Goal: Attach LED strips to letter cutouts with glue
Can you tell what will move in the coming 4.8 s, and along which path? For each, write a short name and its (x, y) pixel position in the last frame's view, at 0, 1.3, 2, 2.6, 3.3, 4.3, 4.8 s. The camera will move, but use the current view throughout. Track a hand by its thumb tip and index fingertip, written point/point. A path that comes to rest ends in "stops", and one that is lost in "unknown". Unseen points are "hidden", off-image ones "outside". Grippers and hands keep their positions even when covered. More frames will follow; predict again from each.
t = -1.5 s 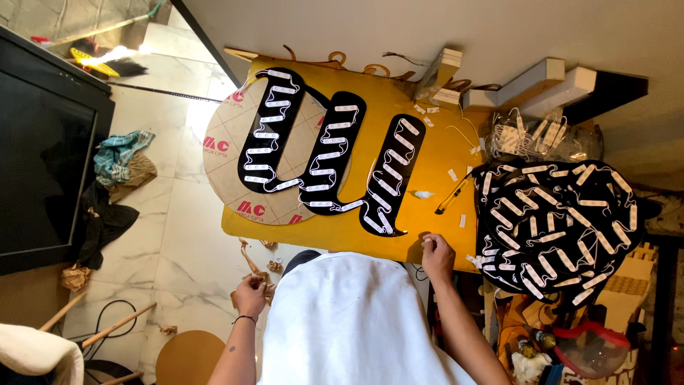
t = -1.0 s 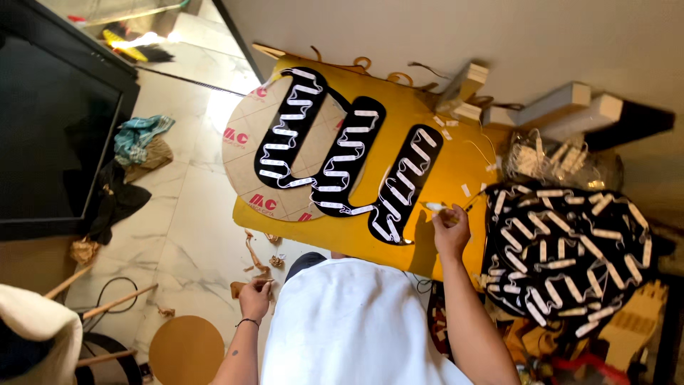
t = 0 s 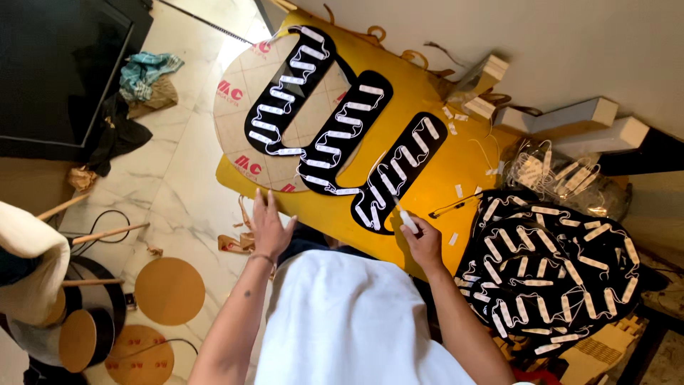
small white glue bottle: (408, 221) (399, 226) (412, 232) (411, 234) (417, 216) (422, 214) (422, 195)
right hand: (402, 226)/(406, 220) (396, 228)/(399, 226) (410, 232)/(411, 231) (409, 235)/(411, 235) (416, 216)/(418, 216) (419, 212)/(421, 212) (419, 194)/(421, 194)

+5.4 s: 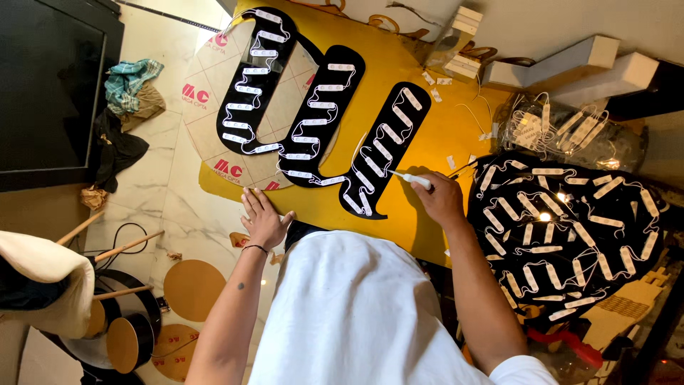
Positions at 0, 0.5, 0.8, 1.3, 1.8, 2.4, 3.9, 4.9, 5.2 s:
small white glue bottle: (416, 180) (419, 160) (419, 160) (428, 164) (407, 164) (414, 170) (419, 140) (423, 155) (387, 190)
right hand: (412, 182)/(417, 180) (416, 159)/(418, 158) (416, 161)/(418, 160) (426, 164)/(428, 162) (401, 164)/(408, 159) (410, 170)/(414, 165) (413, 138)/(420, 135) (423, 159)/(421, 159) (386, 194)/(386, 194)

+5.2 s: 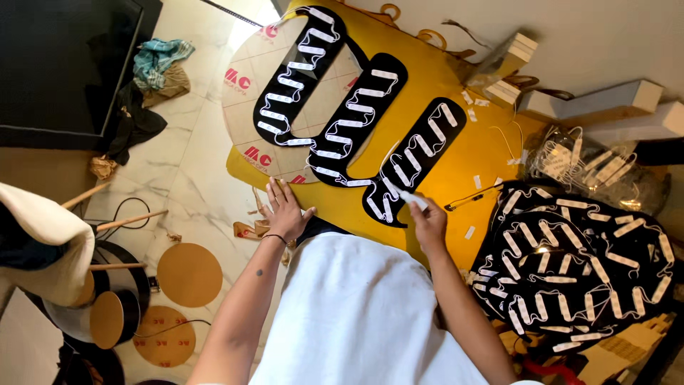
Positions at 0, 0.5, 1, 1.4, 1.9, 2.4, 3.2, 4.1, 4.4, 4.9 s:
small white glue bottle: (413, 199) (400, 170) (390, 165) (387, 163) (396, 160) (369, 157) (360, 157) (360, 138) (375, 133) (368, 123)
right hand: (412, 202)/(411, 203) (399, 172)/(400, 167) (391, 169)/(389, 162) (386, 166)/(383, 159) (397, 162)/(394, 156) (369, 162)/(366, 154) (360, 161)/(358, 154) (360, 141)/(359, 135) (374, 137)/(373, 131) (367, 126)/(366, 120)

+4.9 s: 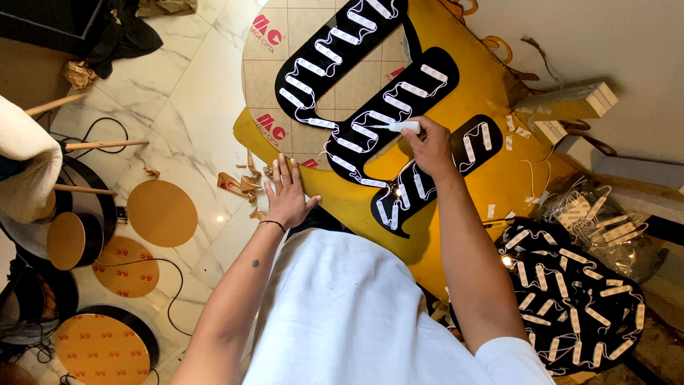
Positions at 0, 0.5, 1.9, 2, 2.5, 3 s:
small white glue bottle: (404, 127) (420, 132) (417, 149) (414, 146) (411, 148) (424, 143)
left hand: (320, 199)/(294, 160) (321, 199)/(294, 160) (319, 198)/(292, 159) (318, 199)/(291, 160) (239, 190)/(216, 174) (215, 257)/(206, 239)
right hand: (403, 130)/(403, 124) (418, 135)/(419, 128) (412, 151)/(420, 147) (409, 148)/(417, 144) (408, 148)/(414, 145) (421, 144)/(427, 144)

